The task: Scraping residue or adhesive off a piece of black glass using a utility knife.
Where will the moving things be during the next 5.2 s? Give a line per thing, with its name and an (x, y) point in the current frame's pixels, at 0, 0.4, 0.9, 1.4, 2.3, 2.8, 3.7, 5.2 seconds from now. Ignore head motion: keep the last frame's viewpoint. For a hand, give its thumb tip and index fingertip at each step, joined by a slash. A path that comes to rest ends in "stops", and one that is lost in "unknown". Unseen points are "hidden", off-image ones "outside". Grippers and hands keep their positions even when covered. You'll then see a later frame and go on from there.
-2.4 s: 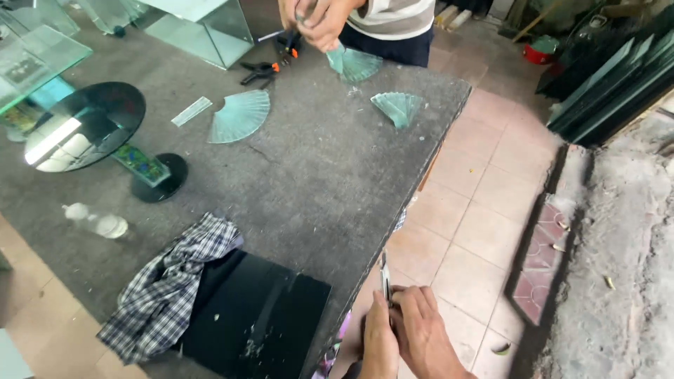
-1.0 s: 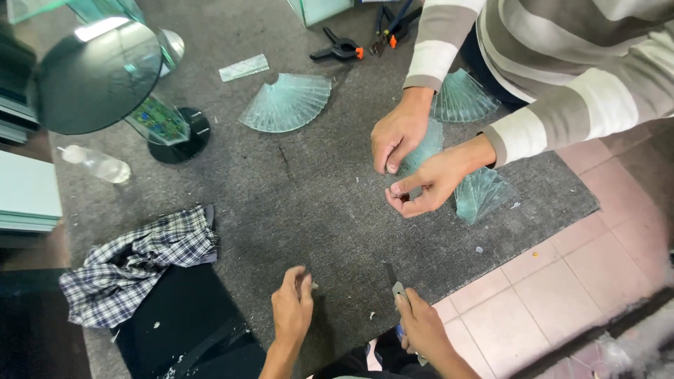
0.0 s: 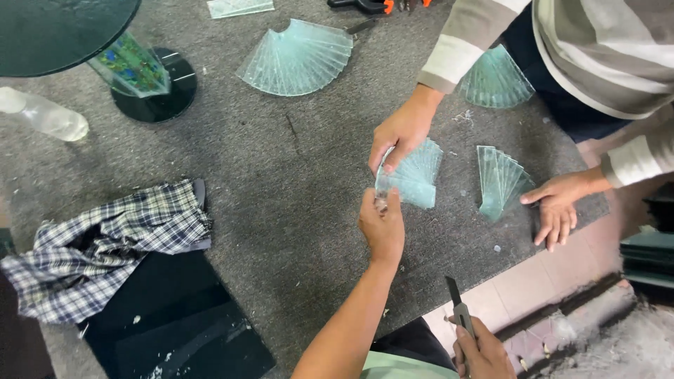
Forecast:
utility knife: (462, 318) (479, 276) (470, 232) (464, 257) (470, 332) (470, 340) (462, 327) (456, 332)
fan-shaped stack of glass strips: (413, 174) (415, 174) (440, 208) (443, 239) (443, 251) (452, 257) (433, 247) (439, 245)
left hand: (393, 191)/(391, 202) (361, 186)/(361, 189) (392, 228)/(385, 246) (446, 295)/(439, 289) (440, 282)/(439, 253) (453, 284)/(452, 254) (447, 281)/(452, 254) (439, 272)/(435, 256)
right hand: (460, 327)/(446, 320) (479, 283)/(469, 287) (456, 245)/(450, 246) (443, 294)/(441, 250) (471, 354)/(469, 326) (463, 362)/(468, 352) (453, 349)/(464, 342) (447, 360)/(457, 357)

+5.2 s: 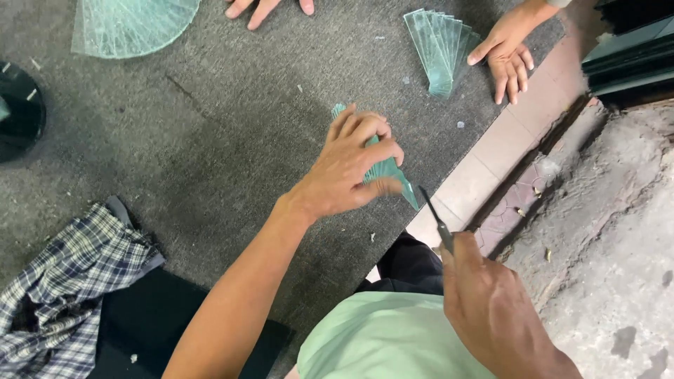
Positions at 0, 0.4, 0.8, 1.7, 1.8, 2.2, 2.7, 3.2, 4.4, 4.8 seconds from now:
utility knife: (444, 234) (440, 228) (440, 223) (438, 217) (435, 216) (436, 217) (444, 232) (457, 254) (379, 197) (370, 186)
fan-shaped stack of glass strips: (381, 160) (383, 161) (384, 156) (383, 151) (379, 153) (382, 153) (383, 155) (369, 168) (313, 171) (313, 171)
left hand: (400, 186)/(394, 167) (409, 189)/(398, 163) (412, 185)/(400, 158) (411, 178)/(396, 156) (410, 179)/(393, 160) (413, 180)/(398, 158) (409, 181)/(398, 158) (382, 192)/(381, 172) (338, 215)/(316, 192) (340, 211)/(326, 191)
right hand: (445, 264)/(453, 258) (439, 256)/(450, 246) (437, 253)/(449, 243) (459, 252)/(456, 247) (451, 252)/(453, 253) (452, 251)/(453, 252) (450, 264)/(454, 264) (458, 274)/(457, 271) (379, 197)/(392, 216) (379, 186)/(389, 199)

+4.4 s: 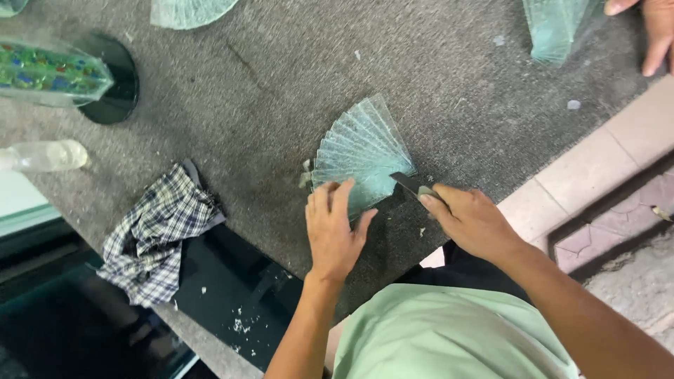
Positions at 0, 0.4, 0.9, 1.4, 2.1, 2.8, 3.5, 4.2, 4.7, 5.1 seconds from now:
utility knife: (425, 194) (416, 180) (418, 183) (411, 184) (416, 194) (413, 218) (390, 225) (391, 231) (385, 230) (382, 232)
left hand: (373, 208)/(351, 181) (379, 202)/(364, 180) (383, 201)/(365, 179) (386, 200)/(364, 180) (344, 144)/(325, 117) (355, 142)/(336, 119) (349, 146)/(338, 114) (348, 156)/(338, 117) stops
right hand: (424, 195)/(439, 217) (425, 183)/(439, 197) (426, 185)/(440, 203) (422, 189)/(434, 203) (426, 203)/(440, 215) (411, 229)/(414, 243) (387, 235)/(392, 239) (385, 237)/(377, 247) (379, 235)/(372, 247) (375, 235)/(369, 245)

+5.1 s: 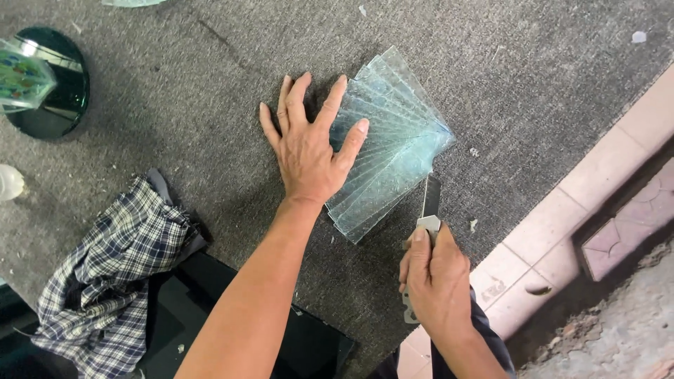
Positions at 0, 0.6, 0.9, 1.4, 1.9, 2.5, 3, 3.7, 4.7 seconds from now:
utility knife: (428, 226) (393, 244) (464, 250) (448, 199) (426, 185) (388, 198) (378, 188) (431, 189) (463, 154)
fan-shaped stack of glass strips: (384, 142) (384, 142) (384, 144) (380, 153) (337, 178) (341, 179) (338, 175) (345, 172) (414, 140)
left hand: (364, 124)/(343, 79) (362, 123)/(344, 82) (364, 122)/(344, 87) (369, 130)/(333, 107) (326, 173)/(307, 174) (335, 126)/(293, 68) (326, 118)/(299, 79) (326, 134)/(289, 60) (385, 149)/(402, 126)
right hand: (419, 231)/(409, 248) (395, 250)/(396, 258) (455, 247)/(440, 258) (418, 198)/(417, 211) (421, 210)/(421, 210) (421, 274)/(426, 277) (410, 260)/(421, 275) (463, 236)/(431, 175) (519, 94)/(460, 161)

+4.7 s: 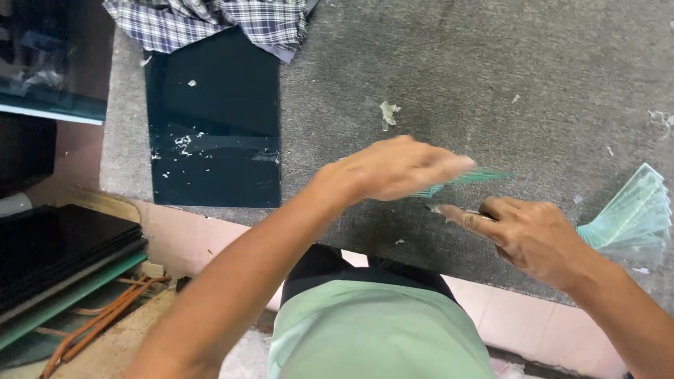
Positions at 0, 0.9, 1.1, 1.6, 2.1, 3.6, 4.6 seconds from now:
utility knife: (451, 212) (419, 199) (422, 200) (433, 188) (424, 187) (417, 192) (441, 193)
fan-shaped stack of glass strips: (453, 179) (415, 186) (410, 187) (425, 180) (416, 173) (410, 192) (423, 199)
left hand: (465, 168)/(462, 168) (360, 194)/(357, 185) (357, 197)/(358, 186) (367, 201)/(357, 179) (370, 194)/(359, 176) (373, 206)/(352, 180) (392, 192)/(365, 201)
right hand: (500, 224)/(447, 212) (481, 210)/(422, 198) (486, 211)/(428, 200) (505, 202)/(435, 186) (498, 194)/(425, 185) (480, 211)/(416, 187) (509, 214)/(442, 191)

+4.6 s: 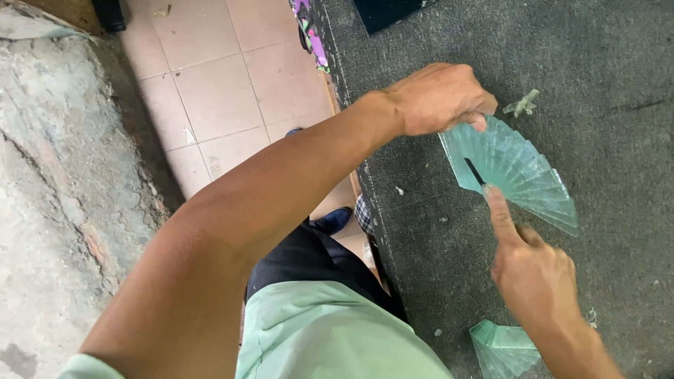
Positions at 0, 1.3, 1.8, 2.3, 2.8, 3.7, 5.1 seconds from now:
utility knife: (485, 189) (465, 145) (465, 150) (480, 175) (463, 136) (473, 164) (485, 199)
left hand: (499, 133)/(457, 116) (492, 140)/(489, 117) (490, 136)/(491, 121) (497, 143)/(493, 119) (491, 144)/(495, 118) (494, 142)/(490, 120) (494, 133)/(484, 124)
right hand: (503, 257)/(493, 188) (475, 220)/(472, 145) (474, 217)/(473, 148) (498, 245)/(486, 171) (477, 204)/(471, 134) (487, 238)/(479, 166) (505, 272)/(495, 197)

